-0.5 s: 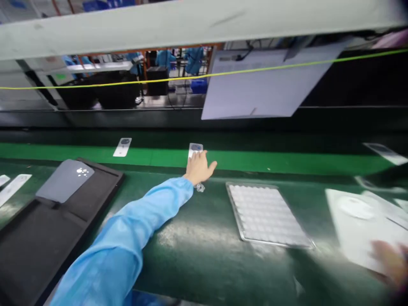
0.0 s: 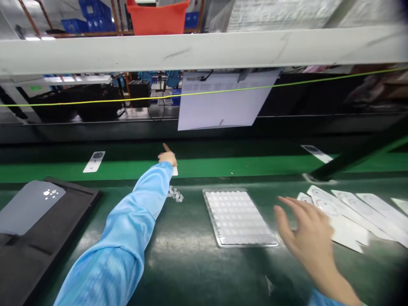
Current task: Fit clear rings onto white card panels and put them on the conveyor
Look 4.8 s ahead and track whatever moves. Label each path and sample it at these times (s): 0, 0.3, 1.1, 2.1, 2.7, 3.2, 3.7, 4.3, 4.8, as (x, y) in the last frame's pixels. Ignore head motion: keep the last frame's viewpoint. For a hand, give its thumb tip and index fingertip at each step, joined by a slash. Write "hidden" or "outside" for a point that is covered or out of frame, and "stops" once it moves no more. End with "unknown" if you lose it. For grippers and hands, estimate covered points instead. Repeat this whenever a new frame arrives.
white card panel: (174, 168) (160, 165) (133, 228) (131, 235) (133, 236) (132, 236) (139, 232) (133, 230) (126, 218)
left hand: (184, 161)/(173, 148) (168, 150)/(165, 149) (147, 211)/(148, 209) (150, 219)/(151, 218) (151, 224)/(154, 218) (149, 222)/(149, 218) (151, 218)/(152, 216) (147, 217)/(148, 215) (141, 208)/(141, 204)
right hand: (278, 208)/(277, 200) (224, 210)/(218, 205) (153, 233)/(155, 233) (155, 221)/(148, 218) (154, 220)/(154, 221) (184, 223)/(188, 233) outside (162, 196)/(161, 199) (157, 301)/(155, 286)

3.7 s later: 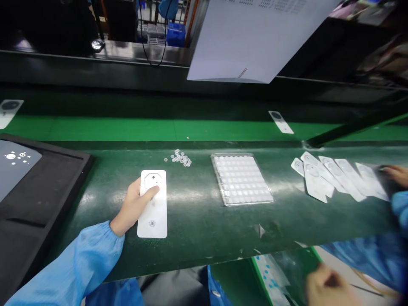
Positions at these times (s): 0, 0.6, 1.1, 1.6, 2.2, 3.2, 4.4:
white card panel: (152, 204) (149, 202) (141, 189) (147, 191) (163, 213) (162, 211) (159, 118)
small clear ring: hidden hidden hidden hidden (177, 213) (171, 198) hidden
left hand: (161, 187)/(158, 184) (155, 185)/(153, 182) (145, 176)/(144, 171) (152, 180)/(140, 162) (175, 214)/(181, 210) (172, 208)/(152, 169) (59, 162)/(40, 138)
right hand: (304, 251)/(303, 263) (164, 161)/(163, 164) (172, 258)/(168, 246) (183, 258)/(180, 264) (178, 212)/(176, 221) (170, 199)/(174, 207) (163, 114)/(165, 123)

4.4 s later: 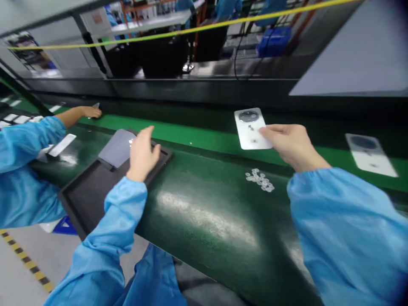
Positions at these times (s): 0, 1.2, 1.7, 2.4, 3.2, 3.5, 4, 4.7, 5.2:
white card panel: (252, 128) (194, 111) stops
white card panel: hidden (240, 223) (239, 222) (241, 222) (245, 221) (242, 222) (233, 212) (237, 216) (239, 215)
small clear ring: hidden hidden hidden hidden hidden hidden (269, 195) (255, 210) (248, 206)
left hand: (161, 147)/(157, 130) (255, 210)/(249, 207) (250, 212)/(246, 213) (243, 212)/(243, 213) (247, 208)/(250, 204) (244, 208)/(248, 204) (240, 205)/(236, 179) (250, 215)/(255, 204) (250, 216)/(232, 173)
right hand: (259, 124)/(257, 134) (274, 219)/(267, 207) (259, 220)/(244, 207) (255, 212)/(248, 214) outside (278, 191)/(277, 189) (269, 190)/(266, 196) (257, 210)/(253, 217) (250, 208)/(246, 214)

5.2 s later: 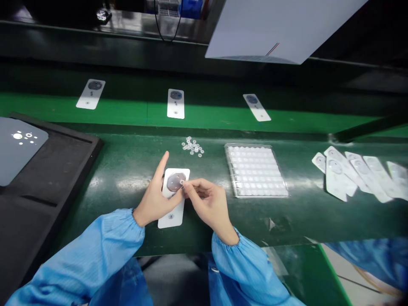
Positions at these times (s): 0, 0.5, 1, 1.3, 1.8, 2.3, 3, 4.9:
white card panel: (173, 198) (175, 197) (173, 196) (205, 126) (198, 94) stops
white card panel: (175, 104) (175, 104) (175, 104) (175, 104) (165, 72) (182, 195) (175, 201) (316, 181)
left hand: (185, 191)/(165, 152) (182, 189)/(165, 155) (182, 181)/(172, 161) (169, 127)/(156, 108) (183, 90)/(180, 86) (186, 174)/(180, 171) (184, 184)/(181, 177) (269, 118)/(261, 94)
right hand: (183, 184)/(182, 189) (180, 185)/(184, 184) (181, 200)/(172, 193) (205, 132)/(201, 136) (196, 128)/(192, 133) (183, 200)/(181, 212) (193, 185)/(182, 181) unknown

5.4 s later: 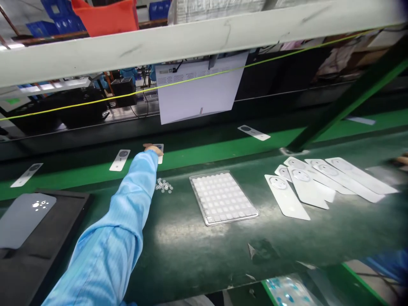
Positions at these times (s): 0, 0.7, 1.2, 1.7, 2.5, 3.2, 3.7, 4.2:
white card panel: hidden (148, 165) (136, 233) (133, 238) (138, 239) (139, 241) (140, 236) (140, 237)

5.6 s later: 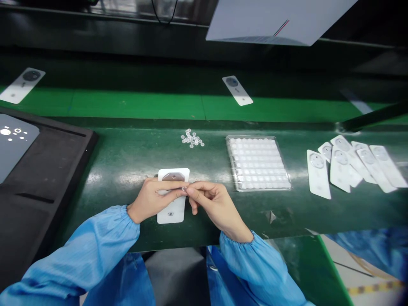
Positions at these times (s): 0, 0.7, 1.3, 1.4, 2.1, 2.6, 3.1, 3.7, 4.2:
white card panel: (173, 196) (170, 197) (171, 196) (171, 196) (170, 194) (120, 125) (105, 78) stops
small clear ring: (184, 189) (180, 181) (179, 180) (179, 180) hidden hidden hidden hidden hidden
left hand: (186, 191)/(190, 185) (182, 190)/(161, 149) (180, 191)/(159, 149) (181, 190)/(159, 149) (177, 177)/(159, 149) (88, 128)/(53, 106) outside (206, 175)/(196, 171) (192, 175)/(189, 171)
right hand: (187, 189)/(183, 194) (180, 183)/(180, 188) (178, 182)/(179, 187) (178, 182)/(179, 188) (183, 182)/(172, 182) (133, 134)/(138, 136) (124, 136)/(126, 135) (209, 175)/(198, 164) (201, 179)/(190, 171)

